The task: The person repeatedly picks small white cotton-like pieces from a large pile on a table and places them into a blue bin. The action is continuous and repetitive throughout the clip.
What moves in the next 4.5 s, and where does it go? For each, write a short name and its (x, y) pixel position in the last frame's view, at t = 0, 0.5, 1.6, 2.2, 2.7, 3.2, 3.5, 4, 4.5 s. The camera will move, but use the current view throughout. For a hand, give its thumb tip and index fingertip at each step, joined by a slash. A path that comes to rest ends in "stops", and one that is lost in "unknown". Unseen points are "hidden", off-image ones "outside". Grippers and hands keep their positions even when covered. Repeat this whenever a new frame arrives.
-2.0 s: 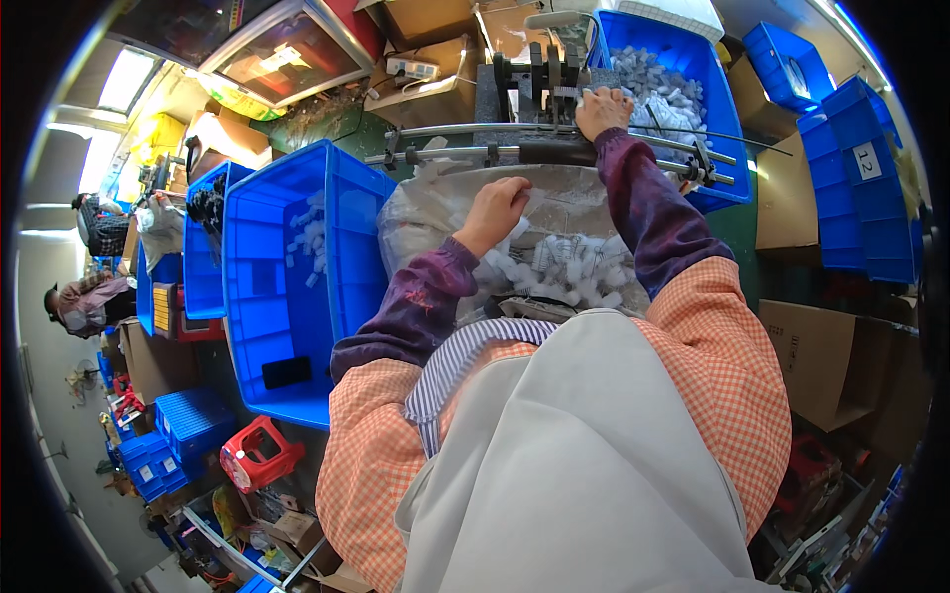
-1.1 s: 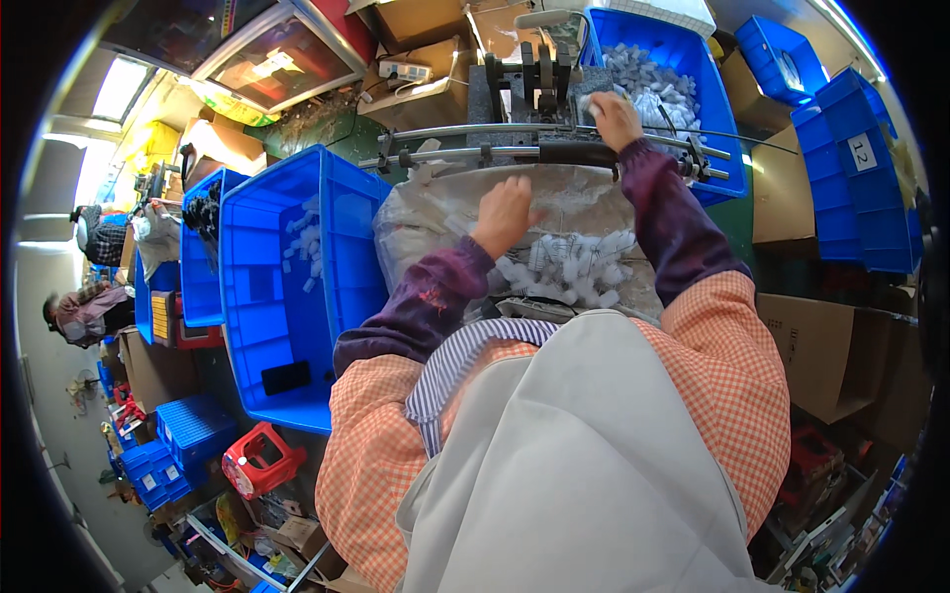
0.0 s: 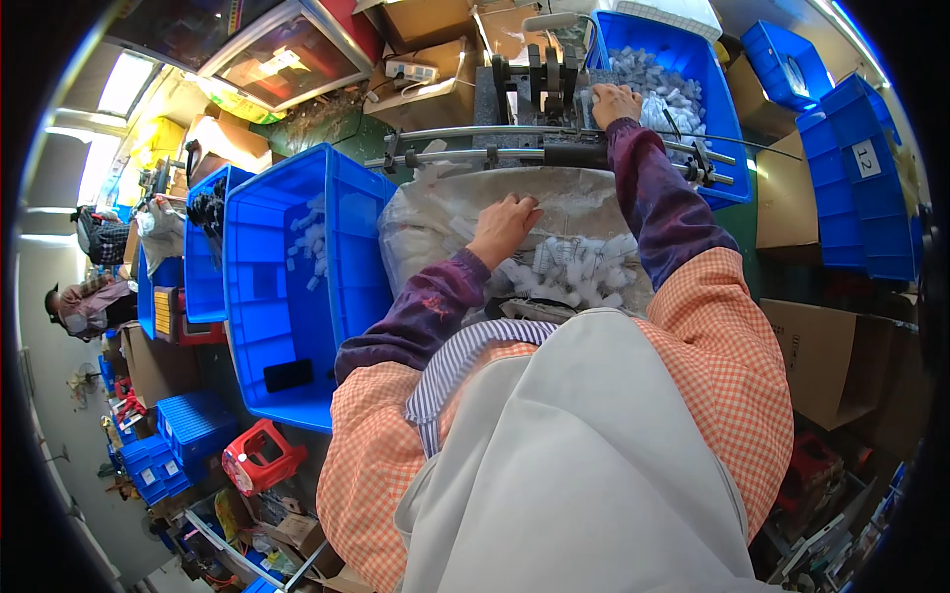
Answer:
sliding machine carriage with black grip: (580, 156) (581, 154) (582, 154) (551, 154) (575, 154) (587, 160) (587, 160) (587, 160) (581, 155)
small white bristle brush: (592, 96) (597, 99) (595, 96) (563, 93) (604, 99) hidden hidden hidden hidden
small white bristle brush: hidden hidden hidden (548, 222) (547, 201) (553, 194) (567, 192) (602, 109) (590, 99)
left hand: (538, 214)/(533, 207) (541, 222)/(535, 215) (538, 226)/(533, 218) (545, 224)/(539, 216) (541, 220)/(544, 209) (544, 214)/(550, 201) (557, 206)/(562, 193) (541, 274)/(539, 244) (522, 288)/(517, 273)
right hand: (593, 98)/(594, 91) (594, 99)/(595, 91) (592, 97)/(595, 90) (573, 104)/(581, 98) (610, 103)/(612, 95) (658, 87)/(658, 85) (660, 112)/(660, 95) (601, 110)/(598, 102) (592, 100)/(591, 92)

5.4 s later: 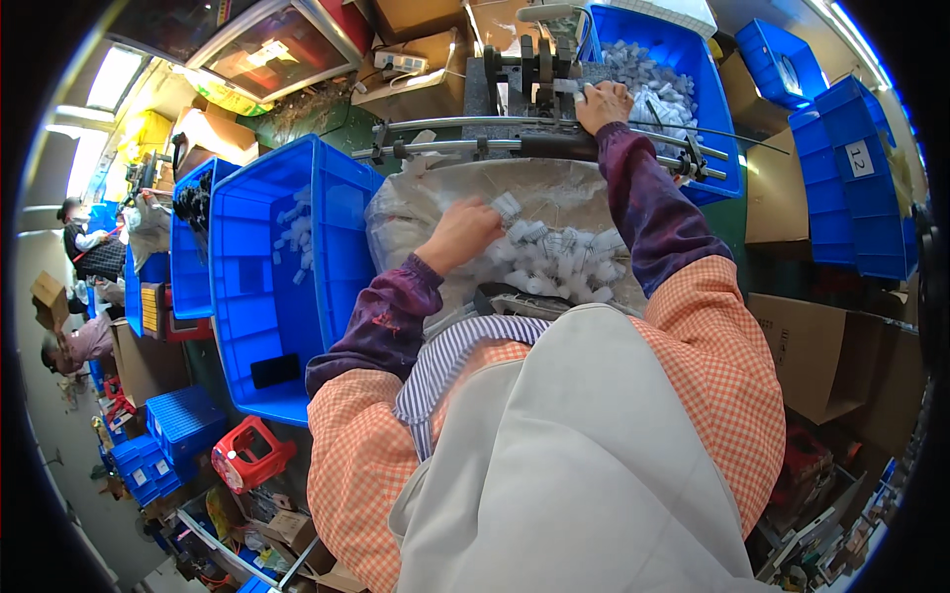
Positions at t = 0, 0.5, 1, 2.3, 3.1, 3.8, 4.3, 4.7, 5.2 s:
small white bristle brush: (567, 86) (566, 87) (689, 78) hidden hidden hidden hidden hidden hidden
small white bristle brush: (505, 208) (501, 207) (549, 177) (577, 87) (559, 86) hidden hidden hidden hidden
small white bristle brush: hidden hidden hidden (518, 195) (514, 184) (566, 166) (579, 89) stops
left hand: (498, 235)/(492, 229) (487, 199)/(482, 193) (538, 171)/(532, 168) (509, 200)/(517, 192) (508, 182)/(509, 177) (545, 165)/(542, 157) (526, 181)/(537, 201) (520, 180)/(529, 205) (517, 183)/(522, 200)
right hand: (576, 97)/(584, 92) (580, 97)/(585, 91) (644, 101)/(647, 95) (585, 90)/(587, 84) (575, 97)/(580, 93) (571, 154)/(564, 148) (584, 91)/(584, 87) stops

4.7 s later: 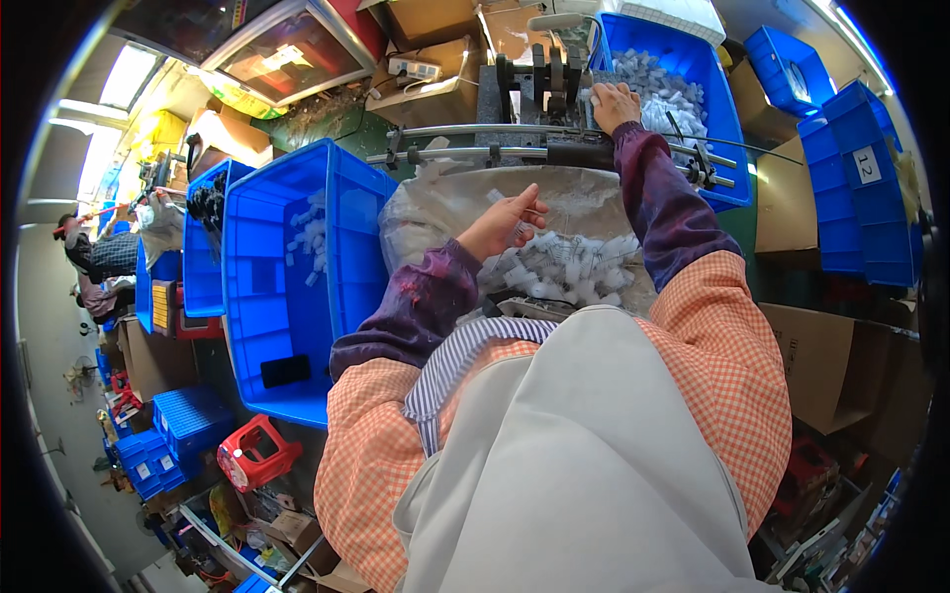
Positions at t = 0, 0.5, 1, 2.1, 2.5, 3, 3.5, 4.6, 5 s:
sliding machine carriage with black grip: (583, 153) (582, 152) (581, 154) (571, 154) (559, 153) (587, 155) (587, 155) (584, 153) (572, 153)
small white bristle brush: (589, 96) (587, 96) (588, 94) (578, 95) (568, 94) (656, 55) hidden hidden hidden
small white bristle brush: (521, 230) (517, 228) (537, 303) (516, 237) (517, 211) (557, 181) (597, 101) (589, 94) (579, 94)
left hand: (532, 187)/(541, 212) (529, 190)/(534, 207) (541, 263)/(546, 273) (513, 232)/(520, 226) (511, 198)/(514, 193) (540, 176)/(542, 174) (509, 208)/(508, 197) (505, 206)/(508, 199) (512, 204)/(516, 193)
right hand: (592, 98)/(594, 94) (594, 100)/(595, 93) (590, 97)/(592, 93) (590, 105)/(597, 100) (585, 103)/(590, 100) (644, 80)/(649, 73) (597, 103)/(596, 98) (593, 97)/(593, 90) (588, 107)/(598, 100)

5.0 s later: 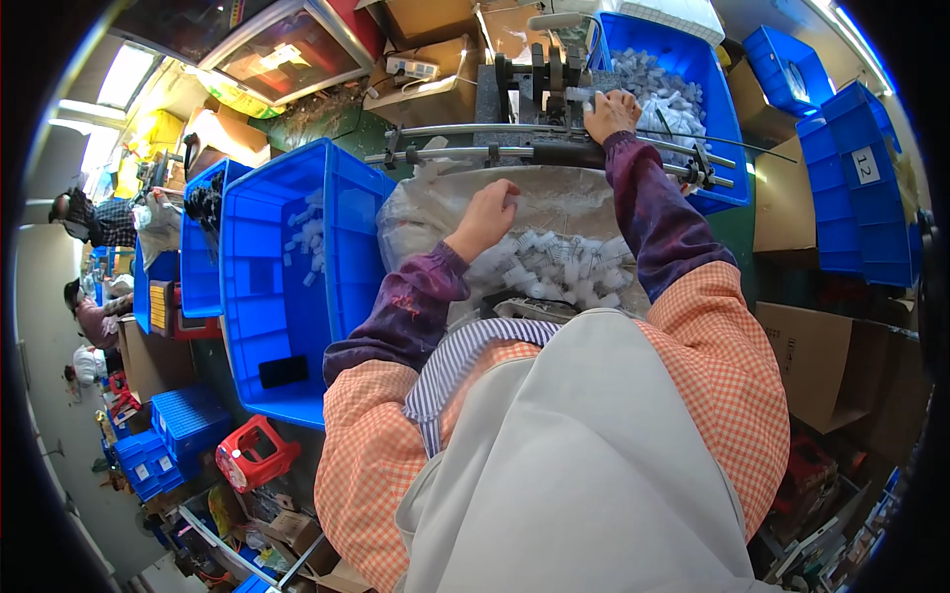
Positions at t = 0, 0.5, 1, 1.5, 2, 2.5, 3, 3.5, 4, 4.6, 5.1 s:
sliding machine carriage with black grip: (570, 153) (567, 153) (585, 156) (585, 156) (581, 154) (581, 153) (544, 154) (585, 155) (585, 155) (582, 154) (572, 153)
small white bristle brush: (577, 93) (575, 94) (650, 68) hidden hidden hidden hidden hidden hidden hidden hidden
small white bristle brush: (517, 200) (520, 199) (548, 175) (597, 102) (586, 96) (587, 95) (555, 92) (650, 69) hidden hidden hidden
small white bristle brush: hidden hidden hidden hidden (499, 226) (492, 198) (492, 184) (532, 177) (596, 109) (588, 96) (579, 93)
left hand: (511, 204)/(514, 192) (515, 200)/(515, 185) (545, 179)/(543, 164) (514, 259)/(513, 229) (500, 236)/(495, 222) (498, 202)/(491, 194) (497, 188)/(494, 173) (525, 177)/(524, 167) (538, 206)/(527, 185) (520, 250)/(520, 237) (526, 234)/(527, 221)
right hand: (587, 106)/(596, 99) (590, 105)/(595, 101) (633, 88)/(643, 70) (596, 101)/(594, 95) (593, 99)/(593, 96) (598, 105)/(607, 100) (572, 104)/(577, 98) (638, 86)/(644, 82) (592, 113)/(589, 110) (591, 98)/(590, 91) (589, 106)/(597, 100)

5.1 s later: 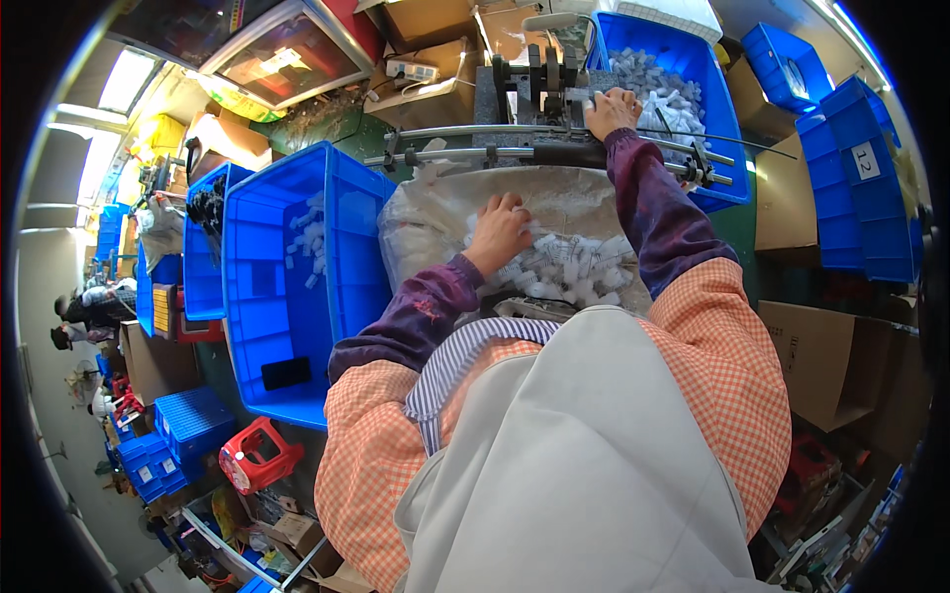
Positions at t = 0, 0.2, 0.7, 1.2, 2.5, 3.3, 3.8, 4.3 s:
sliding machine carriage with black grip: (570, 153) (536, 152) (582, 154) (582, 154) (561, 153) (583, 155) stops
small white bristle brush: (577, 93) (549, 91) (610, 94) hidden hidden hidden hidden hidden
small white bristle brush: hidden (532, 221) (532, 198) (570, 166) (568, 94) (659, 63) hidden hidden
small white bristle brush: hidden hidden hidden hidden (531, 205) (555, 189) (594, 109) (585, 97)
left hand: (526, 234)/(526, 221) (524, 227)/(528, 214) (522, 202)/(530, 190) (558, 179)/(553, 158) (524, 215)/(532, 197) (546, 189)/(549, 180) (560, 218)/(553, 187) (547, 248)/(552, 239)
right hand: (587, 106)/(595, 100) (566, 104)/(571, 98) (609, 103)/(612, 99) (577, 158)/(566, 147) (580, 105)/(587, 100) (642, 75)/(648, 71) (591, 111)/(586, 107) (586, 98)/(587, 92)

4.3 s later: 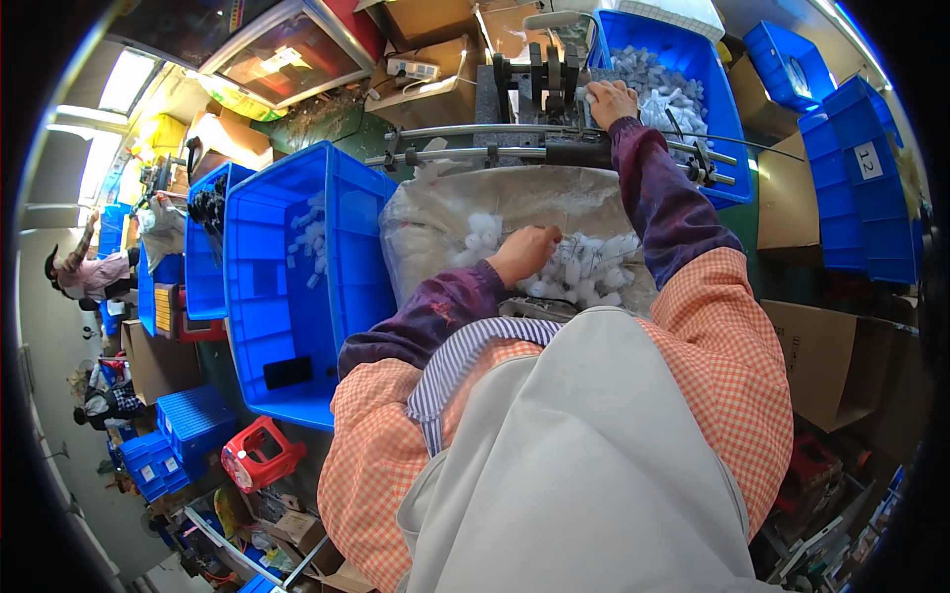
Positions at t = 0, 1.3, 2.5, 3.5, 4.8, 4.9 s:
small white bristle brush: (588, 95) (616, 90) hidden hidden hidden hidden
small white bristle brush: (558, 242) (546, 205) (586, 94) (589, 95) hidden hidden
small white bristle brush: hidden hidden (506, 216) (510, 222) (585, 95) (586, 93)
left hand: (550, 248)/(554, 238) (544, 197)/(546, 193) (507, 217)/(505, 206) (506, 206)/(516, 189) (498, 224)/(497, 213) (499, 223)/(496, 208)
right hand: (589, 96)/(590, 91) (624, 90)/(627, 86) (591, 96)/(591, 90) (598, 101)/(603, 95) (593, 97)/(594, 92) (595, 97)/(595, 93)

